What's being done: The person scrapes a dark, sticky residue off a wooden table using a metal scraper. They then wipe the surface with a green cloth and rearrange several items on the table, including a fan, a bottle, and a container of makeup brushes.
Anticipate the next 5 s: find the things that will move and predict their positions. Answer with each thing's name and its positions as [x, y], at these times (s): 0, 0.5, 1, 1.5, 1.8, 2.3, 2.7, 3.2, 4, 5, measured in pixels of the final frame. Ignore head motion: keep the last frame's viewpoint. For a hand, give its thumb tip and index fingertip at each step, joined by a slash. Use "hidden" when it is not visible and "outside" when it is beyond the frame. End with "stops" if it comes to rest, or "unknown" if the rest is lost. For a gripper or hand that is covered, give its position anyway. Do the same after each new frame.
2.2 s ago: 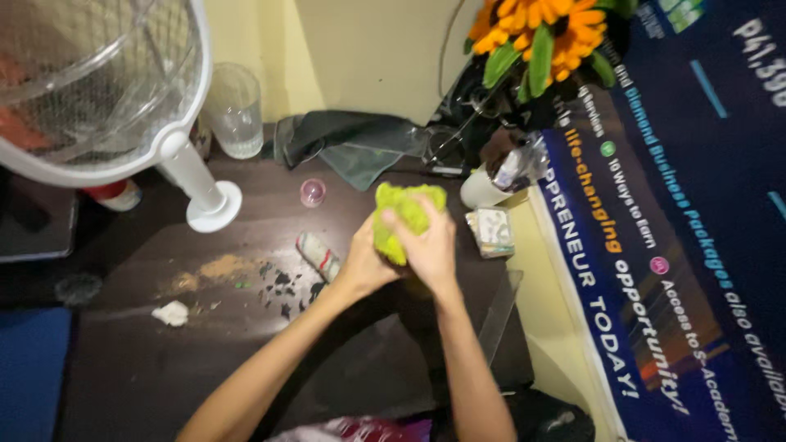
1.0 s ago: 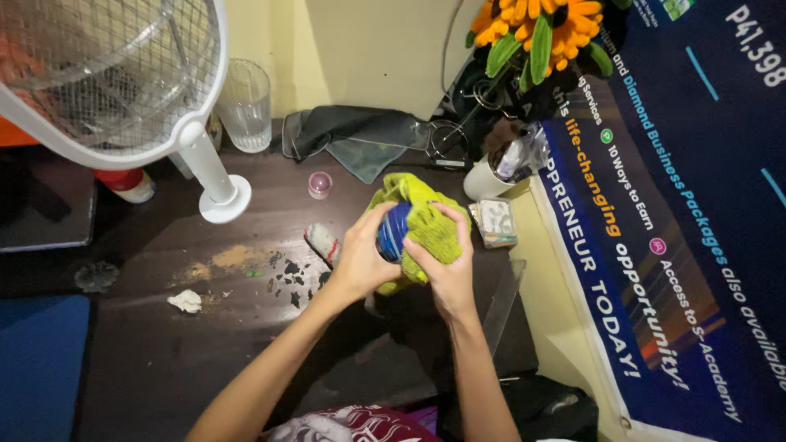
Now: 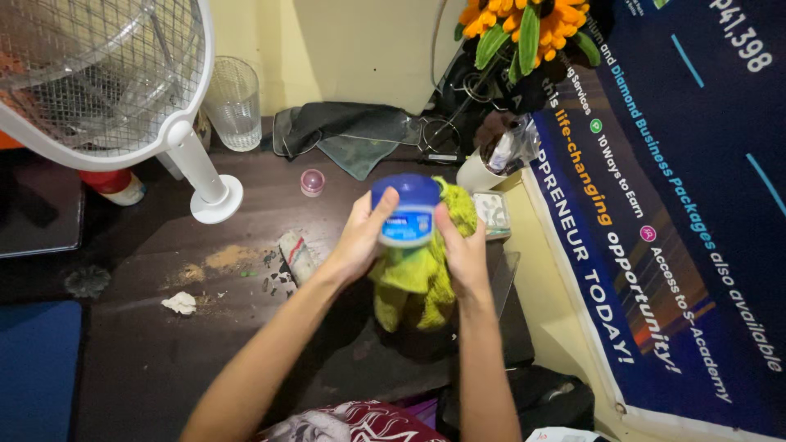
green cleaning cloth: [420, 273] [430, 161] [427, 177] [415, 184] [404, 236] [464, 214] [497, 229] [490, 251] [566, 319] [542, 320]
Vaseline jar with blue lid: [405, 211] [403, 198] [406, 219] [399, 225] [425, 195] [298, 159] [259, 165] [257, 174] stops
clear box with white contents: [490, 214] [490, 214] [490, 214] [490, 214] [490, 214] [490, 214] [490, 214] [490, 214] [505, 207] [327, 161]
left hand: [390, 192]/[407, 183] [368, 170]/[405, 179] [380, 176]/[406, 183] [383, 178]/[407, 188] [417, 186]/[405, 170] [319, 179]/[285, 155] [275, 176]/[240, 155] [322, 198]/[298, 168] [483, 209]/[458, 213] [313, 162]/[315, 161]
right hand: [440, 210]/[444, 194] [421, 164]/[428, 158] [417, 165]/[415, 157] [443, 174]/[425, 169] [449, 192]/[447, 180] [516, 175]/[515, 165] [556, 194]/[541, 181] [549, 223]/[532, 211] [652, 323]/[619, 299] [610, 309]/[579, 292]

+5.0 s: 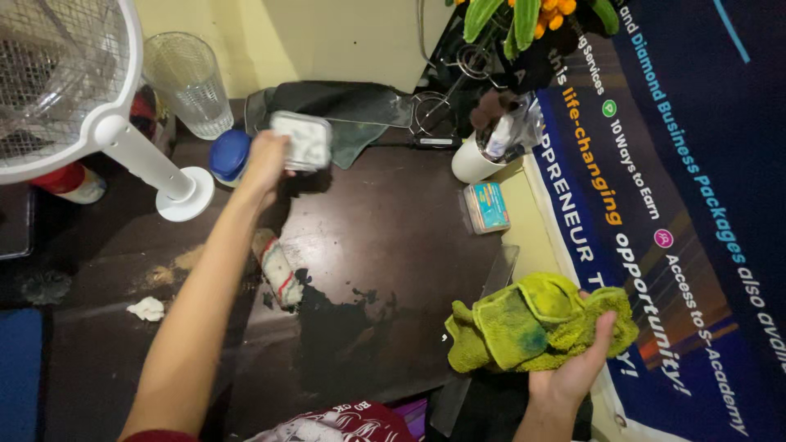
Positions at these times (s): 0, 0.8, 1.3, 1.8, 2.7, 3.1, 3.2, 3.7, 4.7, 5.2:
green cleaning cloth: [538, 323] [529, 319] [533, 316] [462, 265] [464, 229] [463, 249] [480, 244] [522, 229] [482, 268] [482, 264]
plastic box with turquoise label: [486, 206] [486, 206] [470, 210] [438, 241] [434, 303] [428, 254] [442, 244] [455, 224] [328, 127] [315, 129]
white cup of makeup brushes: [479, 157] [479, 157] [479, 157] [479, 157] [479, 157] [479, 157] [479, 157] [479, 157] [479, 157] [497, 129]
left hand: [289, 140]/[293, 139] [465, 225]/[450, 176] [467, 239]/[457, 182] [439, 308]/[430, 203] [418, 353]/[416, 224] [409, 322]/[389, 217] [399, 309]/[400, 252] [431, 215]/[441, 216] [321, 109]/[309, 94] [504, 162]/[476, 117]
right hand: [614, 317]/[581, 294] [598, 315]/[569, 294] [617, 324]/[583, 290] [463, 301]/[480, 250] [464, 224]/[449, 209] [448, 256]/[460, 228] [468, 246]/[484, 220] [520, 227]/[514, 212] [530, 256]/[557, 244] [523, 272]/[565, 265]

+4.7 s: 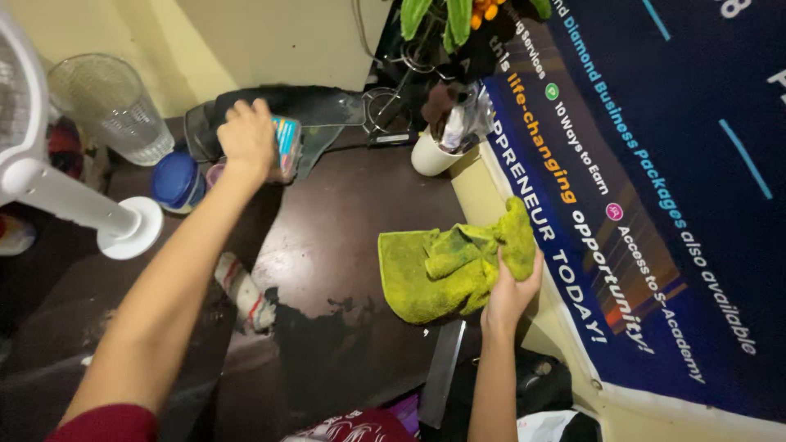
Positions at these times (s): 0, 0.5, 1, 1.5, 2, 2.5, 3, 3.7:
green cleaning cloth: [454, 268] [455, 263] [459, 267] [345, 293] [415, 227] [428, 182] [412, 206] [510, 205]
white cup of makeup brushes: [437, 147] [450, 132] [333, 196] [357, 269] [375, 261] [364, 272] [377, 304] [428, 227]
left hand: [274, 128]/[259, 113] [463, 160]/[431, 118] [356, 223]/[333, 193] [372, 282]/[361, 219] [383, 296]/[368, 231] [362, 280]/[367, 215] [362, 325]/[378, 244] [470, 253]/[415, 156]
right hand: [499, 250]/[522, 235] [494, 266]/[533, 254] [501, 261]/[504, 238] [407, 215]/[374, 201] [434, 223]/[399, 202] [416, 221]/[430, 189] [411, 205]/[372, 206] [494, 205]/[470, 162]

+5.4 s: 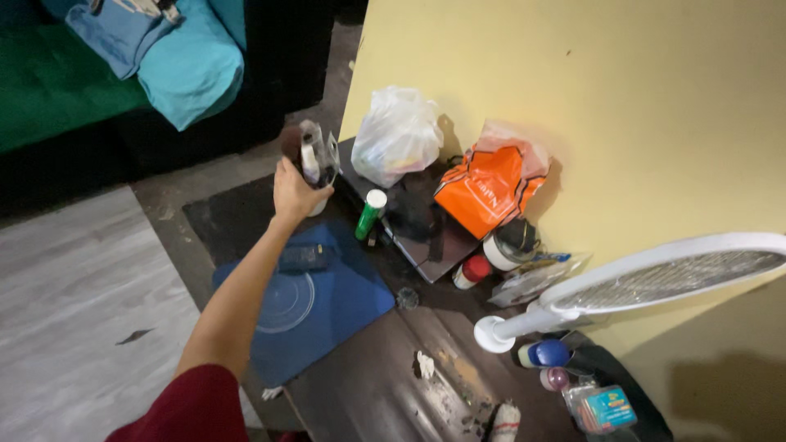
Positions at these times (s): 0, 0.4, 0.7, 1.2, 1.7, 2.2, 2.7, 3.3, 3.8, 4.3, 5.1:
green cleaning cloth: hidden outside outside outside [459, 336] [227, 146] [281, 229] hidden hidden hidden hidden
rolled gray rag with red stripes: [505, 424] [505, 424] [505, 424] [505, 424] [505, 424] [505, 424] [505, 424] outside outside outside outside
left hand: [330, 191]/[284, 157] [318, 216]/[270, 170] [362, 273]/[357, 250] outside [255, 323]/[237, 315] [243, 345]/[232, 330] [291, 363]/[293, 348] outside [440, 403]/[441, 399] [458, 421]/[457, 414] outside

